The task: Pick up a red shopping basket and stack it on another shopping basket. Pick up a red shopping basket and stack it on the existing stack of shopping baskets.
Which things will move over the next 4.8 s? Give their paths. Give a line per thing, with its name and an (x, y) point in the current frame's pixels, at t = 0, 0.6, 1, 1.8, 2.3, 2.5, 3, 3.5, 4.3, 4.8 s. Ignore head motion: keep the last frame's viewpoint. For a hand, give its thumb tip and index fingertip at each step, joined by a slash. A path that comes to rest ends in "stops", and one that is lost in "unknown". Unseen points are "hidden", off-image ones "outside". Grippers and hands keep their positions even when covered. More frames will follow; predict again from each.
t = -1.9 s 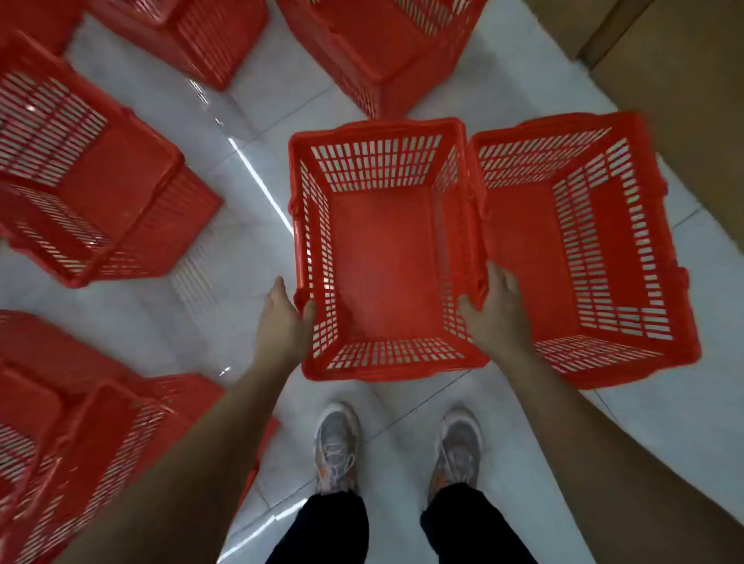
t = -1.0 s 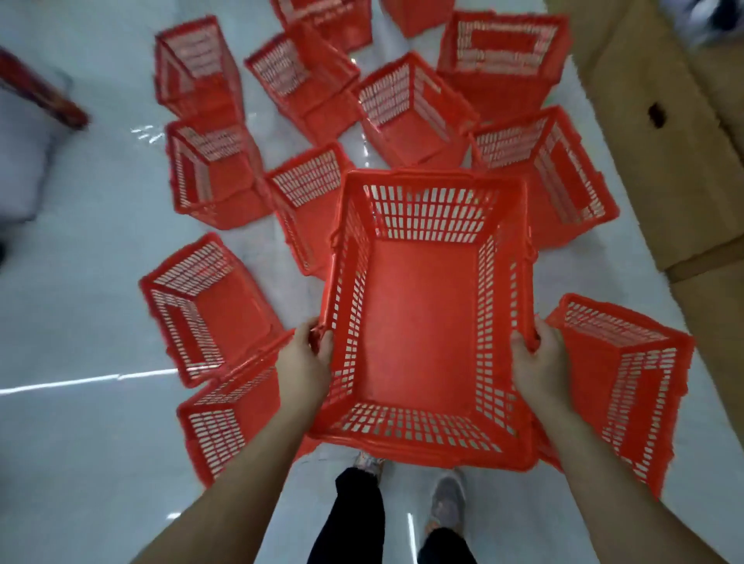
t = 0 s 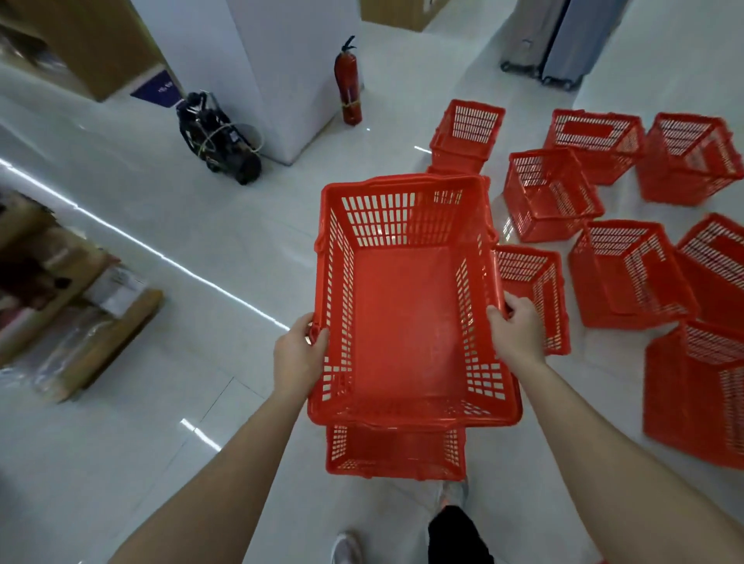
red shopping basket: (409, 302) (397, 309) (394, 317) (389, 297) (389, 297) (389, 297) hidden hidden hidden hidden
red shopping basket: (395, 449) (395, 449) (395, 449) (396, 435) (431, 422) (438, 381) (418, 293) (399, 290) (390, 311) (390, 311)
left hand: (328, 323)/(321, 313) (354, 313)/(348, 307) (353, 327)/(346, 319) (337, 421)/(328, 414) (342, 405)/(331, 396) (338, 375)/(329, 365) (328, 324)/(317, 320) (372, 340)/(361, 341) (399, 332)/(385, 337) (477, 288)/(461, 286)
right hand: (491, 306)/(485, 300) (441, 305)/(441, 299) (431, 322)/(431, 316) (456, 428)/(458, 419) (525, 404)/(525, 391) (544, 354)/(545, 339) (478, 224)/(472, 214) (411, 219)/(405, 214) (425, 262)/(422, 249) (560, 274)/(569, 268)

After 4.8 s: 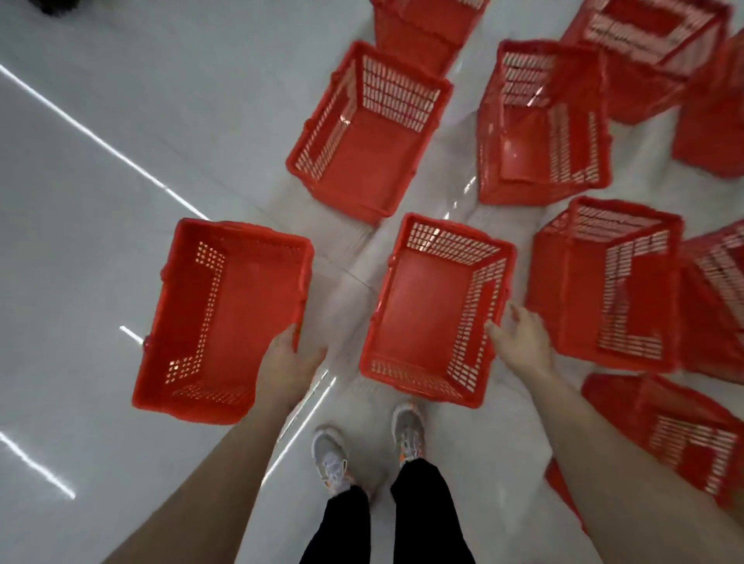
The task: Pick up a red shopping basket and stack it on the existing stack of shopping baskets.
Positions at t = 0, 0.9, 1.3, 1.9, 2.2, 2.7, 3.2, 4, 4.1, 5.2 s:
red shopping basket: (438, 308) (444, 326) (371, 362) (172, 340) (203, 334) (242, 338) stops
red shopping basket: outside outside outside outside outside outside outside outside outside (532, 556)
left hand: (326, 346)/(306, 328) (372, 322)/(371, 309) (227, 378)/(220, 356) (67, 345)/(66, 332) (141, 352)/(130, 334) (305, 444)/(295, 374) outside outside outside outside
right hand: (487, 327)/(509, 312) (502, 353)/(503, 336) (488, 375)/(480, 349) (261, 360)/(250, 346) (264, 363)/(270, 346) (444, 503)/(495, 485) outside outside outside outside

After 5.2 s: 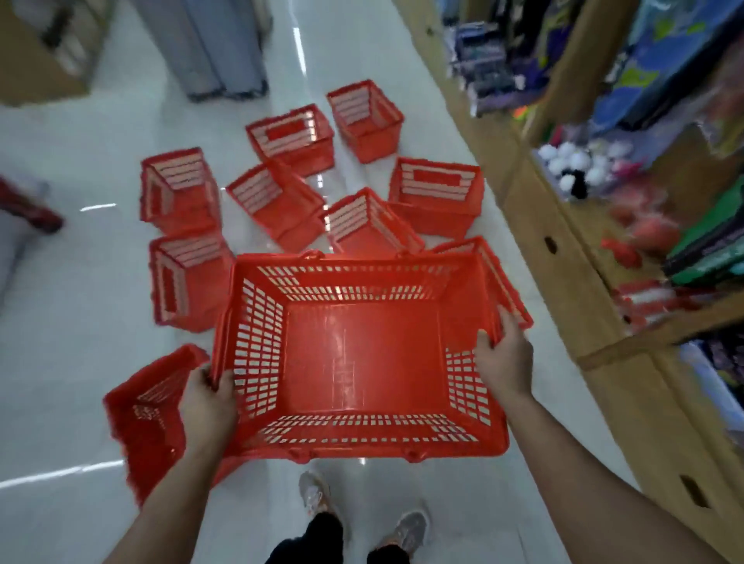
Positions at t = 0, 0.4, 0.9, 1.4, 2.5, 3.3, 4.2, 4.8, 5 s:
red shopping basket: (363, 355) (213, 377) (166, 408) (196, 424) (204, 478) (204, 478) (204, 478) (204, 478) hidden
red shopping basket: (189, 279) (189, 279) (189, 279) (189, 279) (189, 279) (187, 258) (124, 278) (112, 407) (113, 419)
left hand: (227, 373)/(219, 371) (21, 527)/(13, 534) (40, 557)/outside (172, 493)/(172, 503) (147, 298)/(132, 312) (148, 288)/(147, 290) (74, 333)/(68, 331) (53, 480)/(48, 480) (47, 493)/(39, 495)
right hand: (481, 335)/(496, 308) (225, 291)/(221, 268) (98, 321)/(89, 311) (97, 367)/(85, 368) (206, 251)/(215, 241) (209, 240)/(207, 237) (150, 238)/(144, 227) (148, 357)/(142, 341) (153, 376)/(130, 360)

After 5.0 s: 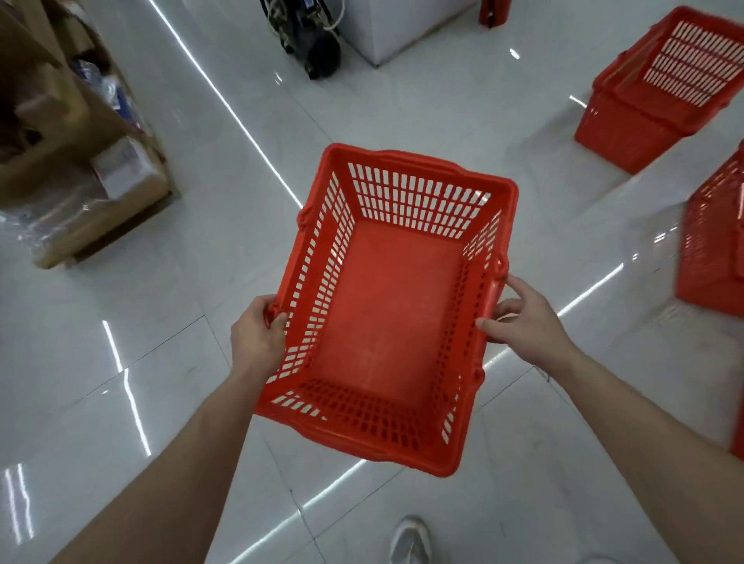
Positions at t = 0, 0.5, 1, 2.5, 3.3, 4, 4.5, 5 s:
red shopping basket: (389, 308) (401, 351) (358, 311) (358, 311) (358, 311) hidden hidden hidden
red shopping basket: hidden hidden outside outside outside (408, 322) (397, 340) (389, 327)
left hand: (280, 307)/(276, 296) (308, 332)/(302, 313) (507, 375)/(480, 320) outside outside (301, 306)/(297, 282) (321, 316)/(321, 293) (454, 379)/(434, 326)
right hand: (477, 322)/(486, 276) (478, 378)/(488, 338) (658, 401)/(700, 371) outside outside (498, 378)/(497, 376) (449, 414)/(461, 406) (590, 420)/(631, 396)

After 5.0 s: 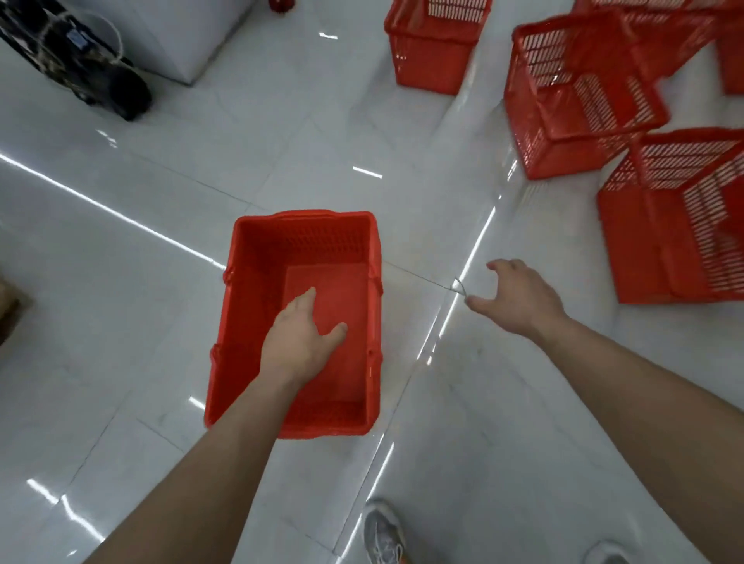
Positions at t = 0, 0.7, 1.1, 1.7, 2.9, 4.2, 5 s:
red shopping basket: (677, 215) (677, 215) (677, 215) (674, 231) (548, 283) (301, 305) (289, 325)
left hand: (343, 324)/(308, 288) outside outside/(691, 194) (661, 231)/(636, 225) (537, 360)/(513, 347) (179, 379)/(160, 351) (635, 334)/(585, 277)
right hand: (465, 298)/(490, 263) outside outside outside (730, 272)/(734, 254) (352, 366)/(367, 341) outside

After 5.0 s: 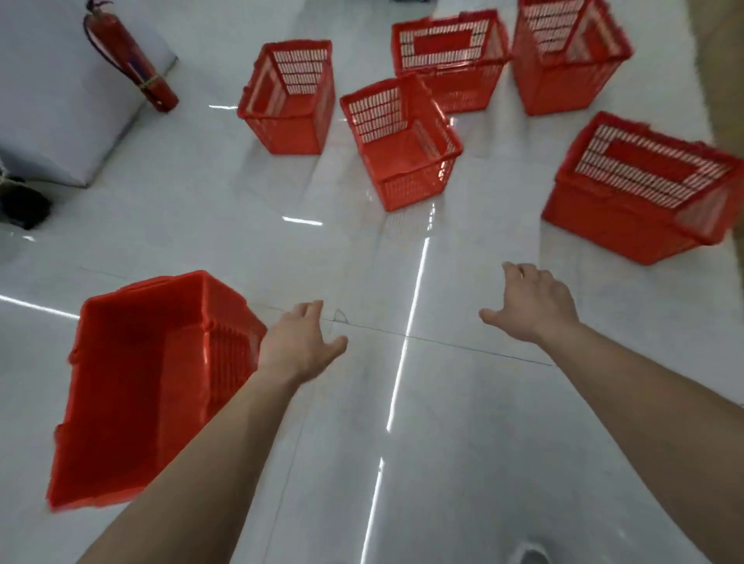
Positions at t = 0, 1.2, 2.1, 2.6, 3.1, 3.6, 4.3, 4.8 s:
red shopping basket: (645, 186) (645, 186) (653, 157) (626, 99) (473, 165) (188, 269) (63, 363) (120, 359)
left hand: (344, 335)/(318, 299) (613, 149)/(582, 129) (564, 154)/(552, 155) (515, 124)/(500, 124) (372, 247)/(356, 247) (113, 427)/(100, 438) (72, 523)/(63, 534) (130, 442)/(93, 493)
right hand: (477, 312)/(508, 268) outside outside (737, 85)/outside (572, 108)/(574, 86) (255, 171)/(247, 146) (63, 253)/(46, 240) (134, 277)/(127, 257)

